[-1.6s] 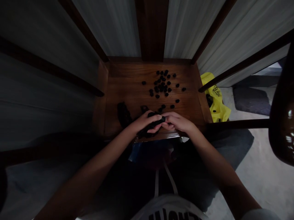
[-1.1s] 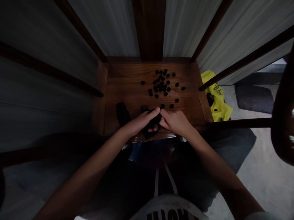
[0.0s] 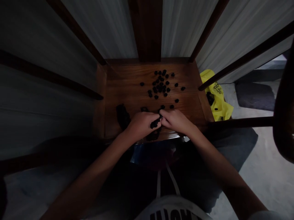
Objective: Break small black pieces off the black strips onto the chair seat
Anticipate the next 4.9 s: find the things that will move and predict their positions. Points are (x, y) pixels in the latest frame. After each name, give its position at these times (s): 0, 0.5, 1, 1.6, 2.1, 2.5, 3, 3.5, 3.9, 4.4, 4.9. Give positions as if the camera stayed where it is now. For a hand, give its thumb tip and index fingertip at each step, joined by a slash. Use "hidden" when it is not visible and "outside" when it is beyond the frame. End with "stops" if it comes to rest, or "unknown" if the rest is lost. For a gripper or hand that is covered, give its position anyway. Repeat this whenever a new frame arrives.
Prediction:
black plastic strip: (155, 123) (154, 122) (147, 121) (153, 116) (155, 117) (157, 118) (155, 116) stops
small black piece: hidden (166, 124) (164, 117) (167, 107) (169, 101) (170, 96) (167, 97) (163, 98) stops
left hand: (160, 122)/(155, 127) (163, 123)/(154, 129) (150, 114)/(141, 123) (156, 107)/(161, 112) (161, 113)/(164, 114) (159, 114)/(164, 111) (161, 112)/(162, 112) (159, 114)/(160, 118) (158, 115)/(159, 115) (157, 113)/(159, 114) (161, 110)/(159, 118)
right hand: (162, 119)/(163, 120) (168, 126)/(169, 131) (165, 120)/(167, 124) (173, 106)/(165, 106) (170, 104)/(165, 100) (170, 100)/(168, 94) (162, 112)/(163, 117) (162, 114)/(165, 116) (162, 115)/(165, 117) (162, 114)/(163, 114) (159, 115)/(160, 114)

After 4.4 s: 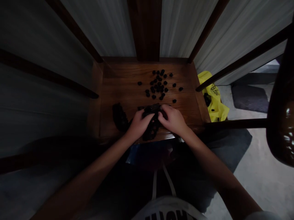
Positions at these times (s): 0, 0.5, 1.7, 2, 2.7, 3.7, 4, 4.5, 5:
black plastic strip: (153, 114) (151, 115) (154, 123) (155, 124) (151, 118) (153, 123) stops
left hand: (154, 113)/(156, 115) (158, 110)/(156, 119) (155, 124)/(153, 125) (157, 125)/(153, 128) (154, 116)/(155, 96) (160, 126)/(154, 130) (159, 120)/(156, 131) (154, 122)/(152, 131) (157, 126)/(150, 132)
right hand: (160, 114)/(160, 114) (156, 116)/(157, 114) (157, 120)/(158, 124) (158, 121)/(161, 124) (158, 121)/(160, 120) (157, 124)/(159, 124) (162, 120)/(165, 122) (158, 125)/(165, 127) (159, 127)/(164, 129)

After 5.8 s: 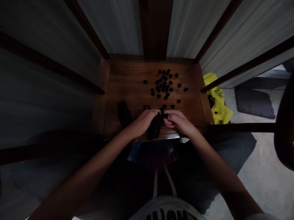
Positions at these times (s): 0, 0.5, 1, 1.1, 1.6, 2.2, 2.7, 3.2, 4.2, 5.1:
black plastic strip: (157, 122) (160, 120) (157, 126) (157, 126) (154, 116) (157, 115) (158, 115) (159, 114) (156, 118) (159, 120)
small black piece: (166, 116) (167, 116) (169, 111) (170, 110) (172, 105) (172, 96) (181, 91) stops
left hand: (159, 113)/(160, 122) (168, 120)/(169, 115) (164, 120)/(163, 126) (166, 118)/(162, 126) (157, 107)/(158, 112) (163, 107)/(163, 110) (161, 107)/(160, 109) (163, 109)/(160, 110) (159, 119)/(159, 120) (159, 120)/(157, 121)
right hand: (166, 118)/(168, 123) (168, 118)/(169, 124) (163, 116)/(167, 124) (164, 113)/(168, 123) (170, 105)/(168, 105) (171, 101)/(170, 94) (163, 112)/(165, 115) (166, 111)/(167, 112) (162, 121)/(164, 123) (165, 119)/(162, 123)

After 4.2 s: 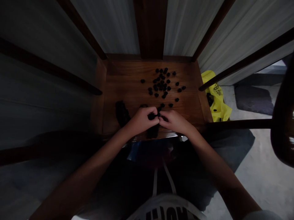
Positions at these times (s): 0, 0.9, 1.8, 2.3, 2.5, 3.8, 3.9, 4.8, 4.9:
black plastic strip: (153, 117) (156, 119) (156, 118) (154, 126) (155, 121) (151, 127) (150, 129) (153, 114) (155, 114)
small black piece: hidden hidden hidden (164, 125) (165, 116) (167, 122) (166, 122) (170, 103) (173, 105)
left hand: (157, 118)/(156, 119) (157, 119)/(154, 120) (163, 114)/(158, 119) (161, 126)/(157, 127) (161, 115)/(159, 115) (161, 123)/(152, 127) (161, 124)/(151, 127) (158, 113)/(162, 108) (161, 112)/(164, 106)
right hand: (159, 120)/(162, 122) (162, 118)/(159, 122) (162, 116)/(166, 121) (166, 126)/(165, 126) (166, 119)/(167, 121) (169, 123)/(164, 124) (169, 123)/(165, 124) (172, 105)/(167, 103) (176, 103)/(170, 104)

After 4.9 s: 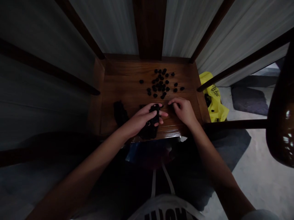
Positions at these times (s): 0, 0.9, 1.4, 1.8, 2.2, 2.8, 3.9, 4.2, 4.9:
black plastic strip: (154, 115) (154, 113) (154, 116) (155, 116) (154, 115) (156, 118) (160, 125) (161, 124) (158, 119)
small black piece: (171, 105) (168, 93) stops
left hand: (160, 112)/(163, 106) (158, 110)/(157, 107) (156, 116)/(152, 115) (157, 111)/(152, 114) (160, 114)/(158, 110) (159, 116)/(156, 120) (160, 121)/(153, 128) (159, 119)/(153, 126) (159, 113)/(156, 122)
right hand: (175, 104)/(169, 104) (161, 111)/(162, 116) (160, 119)/(163, 121) (160, 117)/(161, 119) (160, 115)/(160, 115) (160, 117)/(162, 118) (164, 123)/(169, 127) (164, 121)/(165, 124) (162, 115)/(161, 117)

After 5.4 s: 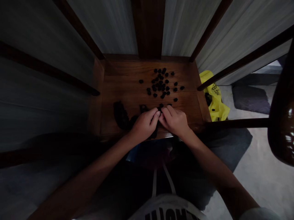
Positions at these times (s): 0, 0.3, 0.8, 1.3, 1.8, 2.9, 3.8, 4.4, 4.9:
black plastic strip: (158, 118) (155, 115) (152, 117) (154, 120) (155, 116) (157, 115) (157, 116) (155, 117) (154, 121)
left hand: (159, 113)/(156, 121) (156, 117)/(153, 123) (154, 118)/(150, 123) (155, 119)/(151, 124) (158, 111)/(156, 119) (160, 113)/(159, 117) (162, 116)/(161, 118) (160, 115)/(158, 120) (161, 120)/(159, 122)
right hand: (162, 114)/(162, 114) (157, 118)/(161, 118) (155, 120)/(159, 118) (157, 119)/(159, 119) (161, 114)/(160, 117) (159, 117)/(163, 117) (159, 119)/(161, 116) (159, 118)/(166, 120) (161, 121)/(168, 126)

